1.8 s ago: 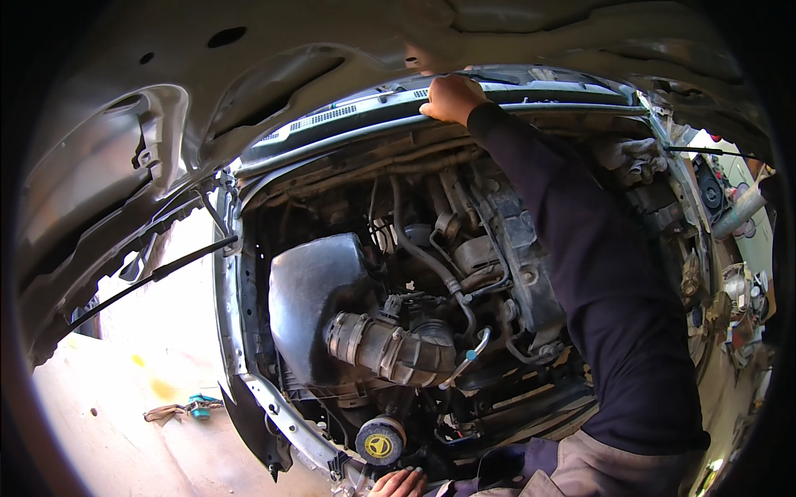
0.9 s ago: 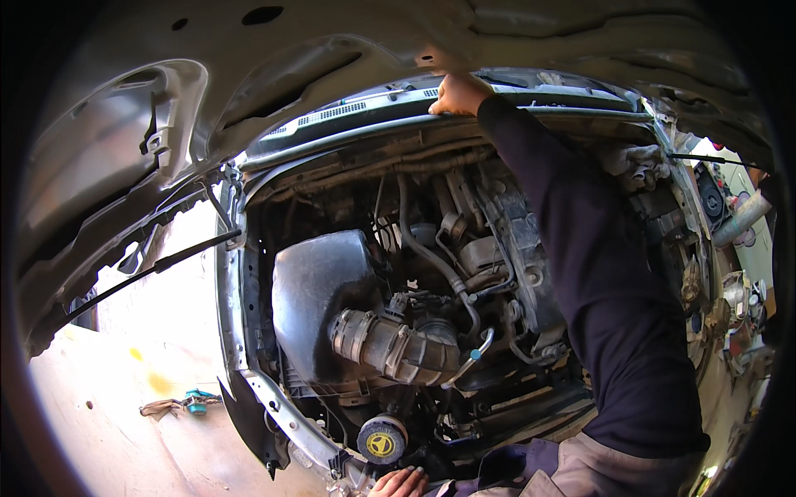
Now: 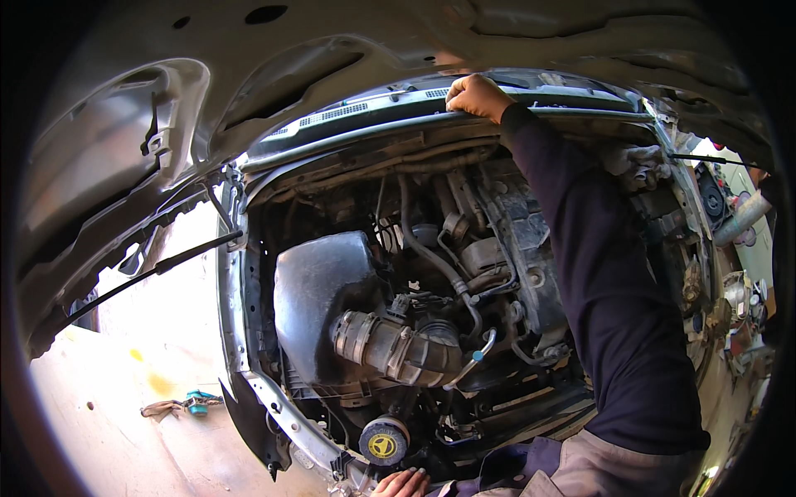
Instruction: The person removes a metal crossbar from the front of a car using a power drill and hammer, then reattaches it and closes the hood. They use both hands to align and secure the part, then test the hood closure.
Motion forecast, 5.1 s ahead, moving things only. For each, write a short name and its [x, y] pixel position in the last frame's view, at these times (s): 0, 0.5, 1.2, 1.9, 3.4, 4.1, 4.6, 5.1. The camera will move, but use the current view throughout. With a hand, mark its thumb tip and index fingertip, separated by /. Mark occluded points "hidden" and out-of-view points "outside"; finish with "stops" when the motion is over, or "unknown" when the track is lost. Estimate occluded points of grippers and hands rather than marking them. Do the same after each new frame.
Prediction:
right hand: [442, 105]/[447, 105] [437, 106]/[445, 104] [454, 85]/[453, 95] [516, 85]/[527, 92] [560, 99]/[560, 99] [555, 96]/[563, 98] [554, 99]/[558, 99] [580, 111]/[569, 110]

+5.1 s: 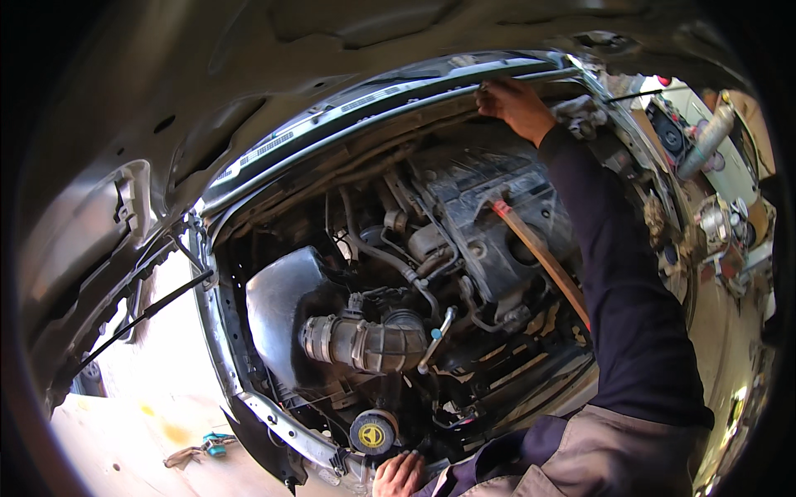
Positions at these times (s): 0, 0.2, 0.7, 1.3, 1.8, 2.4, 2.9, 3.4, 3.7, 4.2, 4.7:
small metal bolt: [484, 86] [519, 138] [539, 473] [471, 458] [465, 448] [466, 457] [467, 453] [465, 449] [468, 450] [470, 460] [472, 458]
left hand: [418, 472]/[420, 457] [422, 471]/[418, 453] [432, 464]/[426, 445] [436, 455]/[427, 433] [435, 454]/[425, 434] [437, 456]/[430, 435] [438, 458]/[429, 437] [438, 458]/[432, 437] [443, 462]/[433, 443] stops
right hand: [488, 84]/[479, 86] [528, 135]/[509, 131] [548, 476]/[548, 468] [469, 462]/[472, 455] [465, 454]/[470, 448] [466, 460]/[473, 459] [468, 456]/[474, 455] [465, 453]/[468, 448] [467, 455]/[474, 453] [471, 462]/[478, 463] [471, 460]/[477, 462]

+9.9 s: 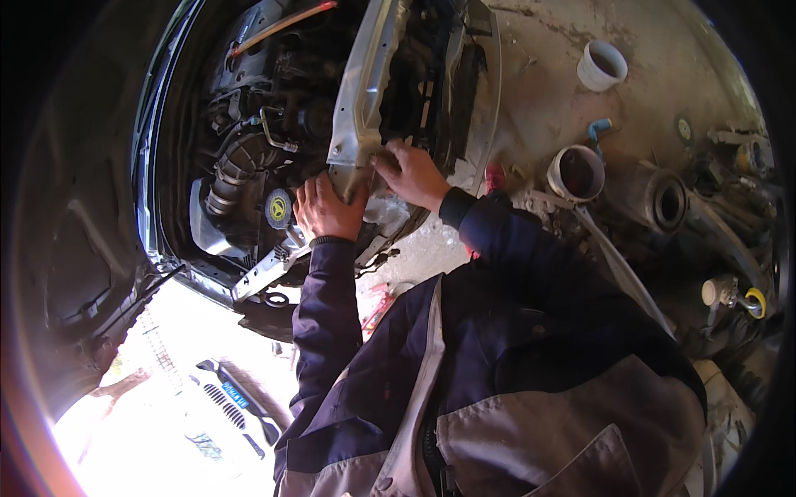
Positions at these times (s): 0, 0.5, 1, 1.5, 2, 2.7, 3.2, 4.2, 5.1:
right hand: [375, 159]/[384, 157] [370, 165]/[382, 155] [367, 169]/[378, 160] [366, 168]/[376, 162] [365, 164]/[376, 164] [369, 159]/[369, 165] [380, 154]/[380, 166] outside outside

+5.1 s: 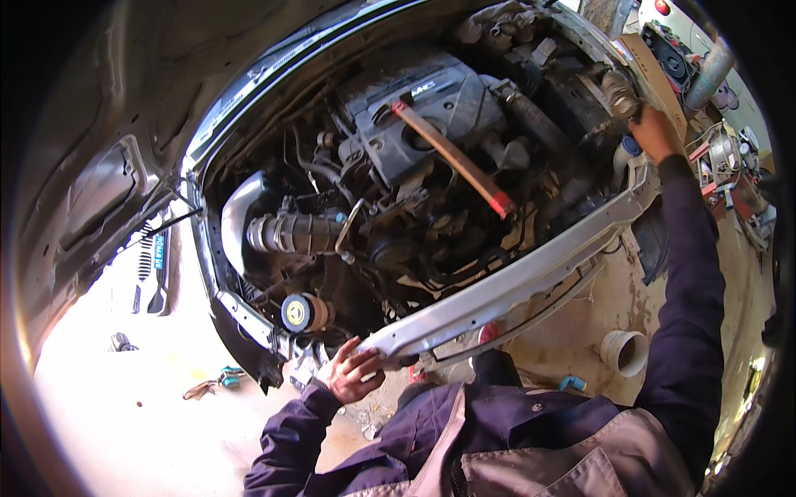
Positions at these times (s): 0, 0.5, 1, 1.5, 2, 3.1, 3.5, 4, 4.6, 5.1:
gray cordless impact wrench: [619, 94] [520, 400] [416, 394] [413, 393] [411, 388] [404, 395] [404, 395] [400, 394] [405, 397] [400, 390]
left hand: [373, 374]/[382, 376] [379, 367]/[386, 362] [380, 357]/[387, 354] [377, 356]/[387, 353] [372, 356]/[386, 356] [373, 356]/[386, 349] [375, 354]/[385, 336] stops
right hand: [631, 122]/[638, 114] [499, 400]/[503, 387] [396, 405]/[408, 387] [393, 401]/[407, 379] [388, 395]/[401, 376] [381, 395]/[388, 385] [383, 398]/[395, 382] [377, 399]/[383, 384] [383, 401]/[394, 383] [381, 397]/[392, 383]

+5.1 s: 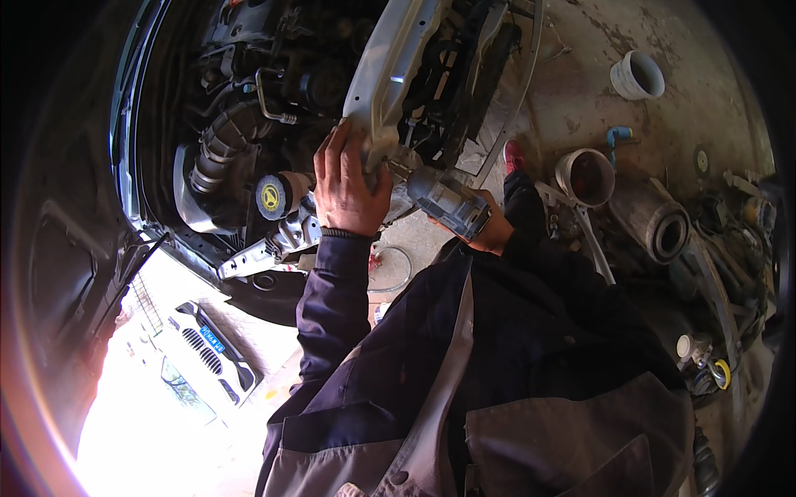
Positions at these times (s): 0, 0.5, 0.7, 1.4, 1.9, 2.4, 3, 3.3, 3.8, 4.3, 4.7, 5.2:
gray cordless impact wrench: [446, 200] [449, 194] [444, 196] [442, 199] [445, 206] [458, 204] [453, 206] [456, 207] [458, 199] [458, 186] [474, 190] [464, 182]
left hand: [377, 168]/[362, 128] [376, 167]/[360, 127] [375, 168]/[360, 126] [368, 176]/[340, 127] [362, 165]/[335, 128] [362, 174]/[335, 128] [368, 172]/[334, 128] [370, 172]/[334, 129] [368, 175]/[334, 129] [364, 167]/[335, 129] stops
right hand: [438, 230]/[435, 204] [428, 227]/[425, 203] [428, 227]/[423, 208] [449, 229]/[445, 193] [453, 221]/[446, 188] [458, 219]/[449, 188] [457, 216]/[451, 183] [458, 216]/[453, 187] [465, 209]/[454, 174] [458, 209]/[450, 194] [465, 215]/[457, 190] [452, 211]/[449, 197]

